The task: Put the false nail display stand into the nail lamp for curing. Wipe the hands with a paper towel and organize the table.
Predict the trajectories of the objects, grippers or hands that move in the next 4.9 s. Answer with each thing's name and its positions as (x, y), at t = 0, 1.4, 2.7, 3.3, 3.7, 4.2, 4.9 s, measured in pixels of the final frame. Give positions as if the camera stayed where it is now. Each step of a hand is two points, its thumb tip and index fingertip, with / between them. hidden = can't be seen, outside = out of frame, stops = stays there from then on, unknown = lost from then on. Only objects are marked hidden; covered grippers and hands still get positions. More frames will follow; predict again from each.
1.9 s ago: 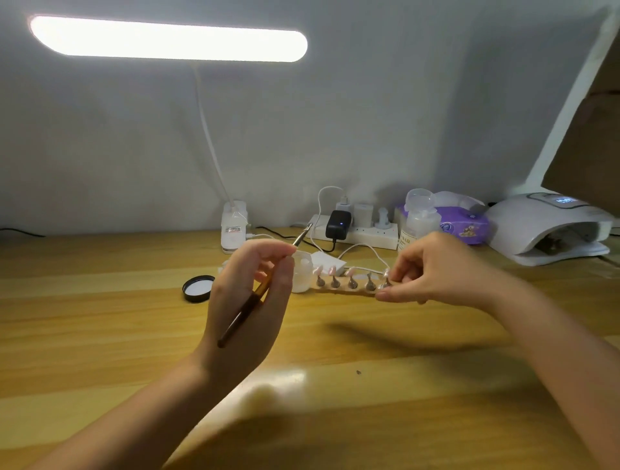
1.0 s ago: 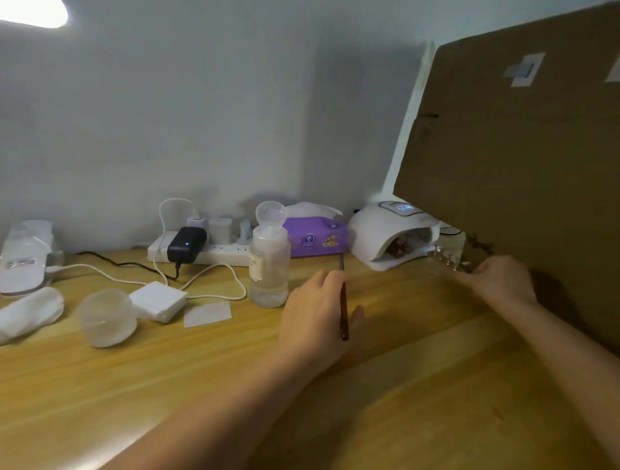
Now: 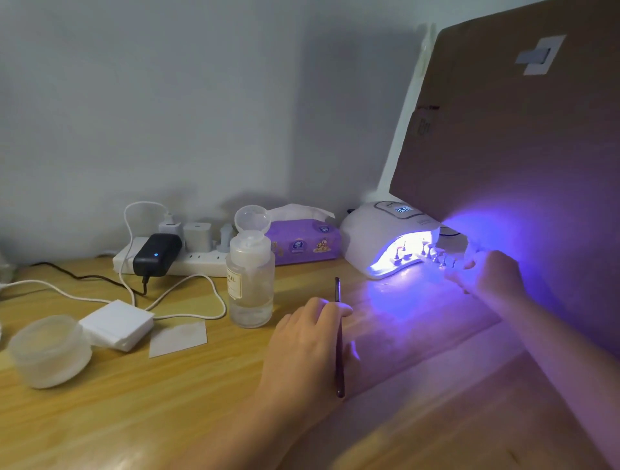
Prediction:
wooden false nail display stand: (443, 263) (405, 259) (399, 257) stops
thin brown nail brush: (339, 337) (336, 338) (330, 331) (255, 383) outside hidden hidden
left hand: (348, 346)/(347, 318) (347, 342)/(345, 319) (345, 336)/(343, 313) (298, 339)/(298, 331) outside outside outside/(4, 310)
right hand: (440, 269)/(462, 285) (391, 266)/(405, 276) (397, 215)/(392, 211) (349, 244)/(339, 264) (83, 258)/(120, 318) outside/(29, 381) outside/(51, 290)

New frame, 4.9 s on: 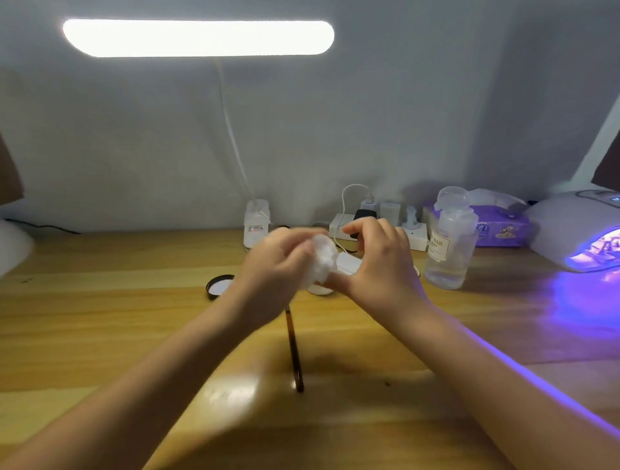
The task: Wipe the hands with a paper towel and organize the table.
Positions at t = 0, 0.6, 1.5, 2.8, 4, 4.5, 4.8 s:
crumpled white paper towel: (321, 258) (332, 277) (330, 271) (322, 298) (322, 283) (306, 276) (299, 273)
left hand: (316, 239)/(336, 233) (323, 251)/(327, 297) (342, 277)/(328, 277) (329, 260)/(330, 303) (343, 275)/(316, 308) (327, 258)/(317, 306) (317, 251)/(299, 293)
right hand: (311, 269)/(342, 229) (321, 281)/(328, 223) (319, 270)/(329, 234) (311, 273)/(333, 233) (308, 287)/(323, 247) (300, 285)/(322, 243) (296, 272)/(322, 238)

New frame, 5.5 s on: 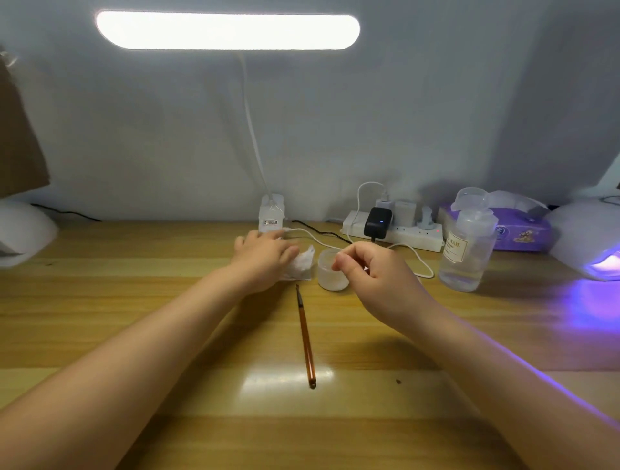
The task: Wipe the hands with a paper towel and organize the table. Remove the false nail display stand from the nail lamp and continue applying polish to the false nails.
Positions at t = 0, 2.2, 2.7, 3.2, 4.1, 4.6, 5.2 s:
wooden false nail display stand: hidden hidden outside outside (366, 277) (364, 321) (365, 323)
small metal holder with pink false nail: hidden hidden hidden hidden (331, 273) (335, 310) (336, 311)
left hand: (297, 246)/(298, 248) outside outside outside (325, 295)/(331, 269) (326, 321)/(336, 293) (299, 314)/(281, 330)
right hand: (336, 254)/(329, 266) (83, 298)/(88, 304) (82, 300)/(89, 307) (60, 304)/(86, 312) (397, 286)/(397, 261) (394, 327)/(397, 311) (394, 324)/(394, 309)

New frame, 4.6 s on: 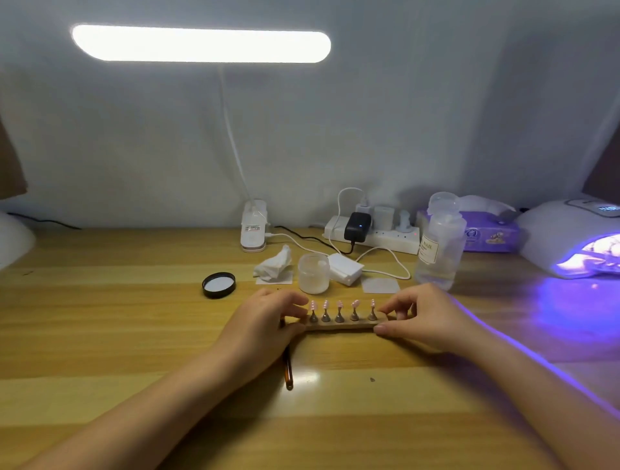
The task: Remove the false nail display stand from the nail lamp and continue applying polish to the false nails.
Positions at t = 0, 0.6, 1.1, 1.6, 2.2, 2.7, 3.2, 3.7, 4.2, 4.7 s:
wooden false nail display stand: (341, 323) (342, 326) (345, 317) (336, 309) stops
thin brown nail brush: (288, 357) (265, 340) (284, 294) (283, 298) (273, 303) (296, 311) (298, 311) (270, 298) (261, 272) (293, 238)
small metal holder with pink false nail: (313, 313) (314, 314) (318, 307) (318, 304) (318, 304) (321, 303) (320, 302) (341, 306) (342, 301) (347, 295)
left hand: (305, 324)/(314, 296) (279, 318)/(261, 334) (288, 295)/(287, 287) (267, 292)/(292, 268) (297, 293)/(292, 282) (318, 319)/(313, 285) (325, 324)/(316, 285) (292, 287)/(293, 278) (280, 262)/(288, 257) (301, 239)/(305, 246)
right hand: (370, 328)/(374, 312) (370, 325)/(372, 311) (373, 311)/(378, 300) (379, 299)/(383, 286) (315, 303)/(319, 305) (318, 303)/(321, 306) (320, 299)/(320, 302) (342, 311)/(342, 310) (341, 311)/(342, 310) (347, 306)/(345, 302)

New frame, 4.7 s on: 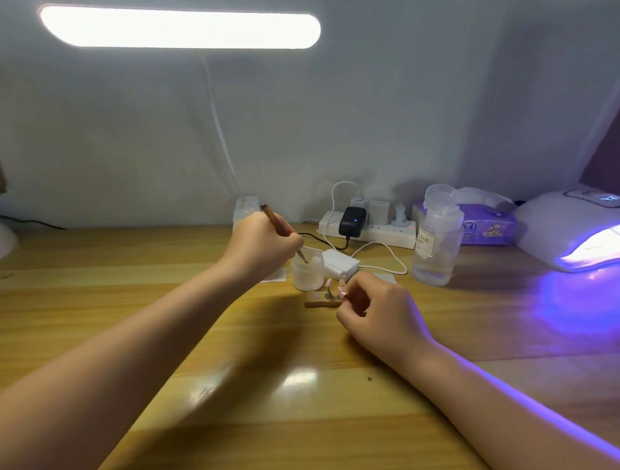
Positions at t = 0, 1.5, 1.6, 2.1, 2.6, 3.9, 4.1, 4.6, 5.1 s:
thin brown nail brush: (285, 234) (272, 315) (275, 316) (278, 320) (270, 319) (277, 319) (275, 327) (280, 323) (276, 315)
small metal holder with pink false nail: (343, 292) (329, 283) stops
left hand: (294, 234)/(299, 242) (295, 297)/(300, 291) (297, 299)/(302, 293) (301, 302)/(306, 296) (291, 296)/(298, 296) (300, 304)/(309, 292) (297, 308)/(310, 302) (303, 306)/(313, 294) (297, 300)/(307, 291)
right hand: (343, 303)/(341, 299) (333, 289)/(327, 283) (333, 290)/(327, 282) stops

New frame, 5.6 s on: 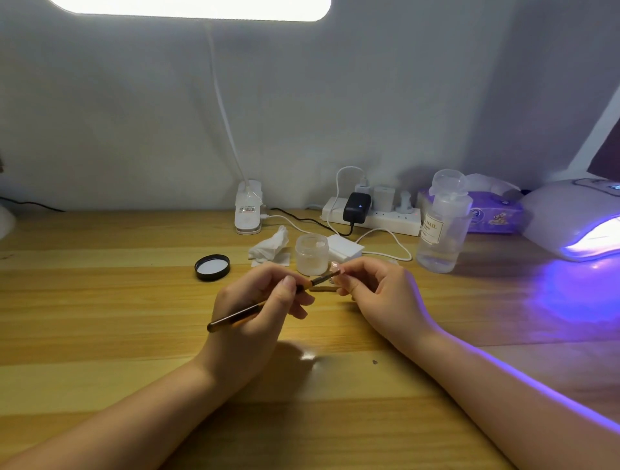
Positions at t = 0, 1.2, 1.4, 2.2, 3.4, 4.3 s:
thin brown nail brush: (273, 300) (281, 303) (272, 308) (285, 299) (286, 307) (273, 296)
left hand: (292, 278)/(305, 280) (304, 287)/(313, 278) (297, 284)/(308, 284) (306, 282)/(316, 272) (308, 291)/(320, 282) (289, 275)/(305, 277)

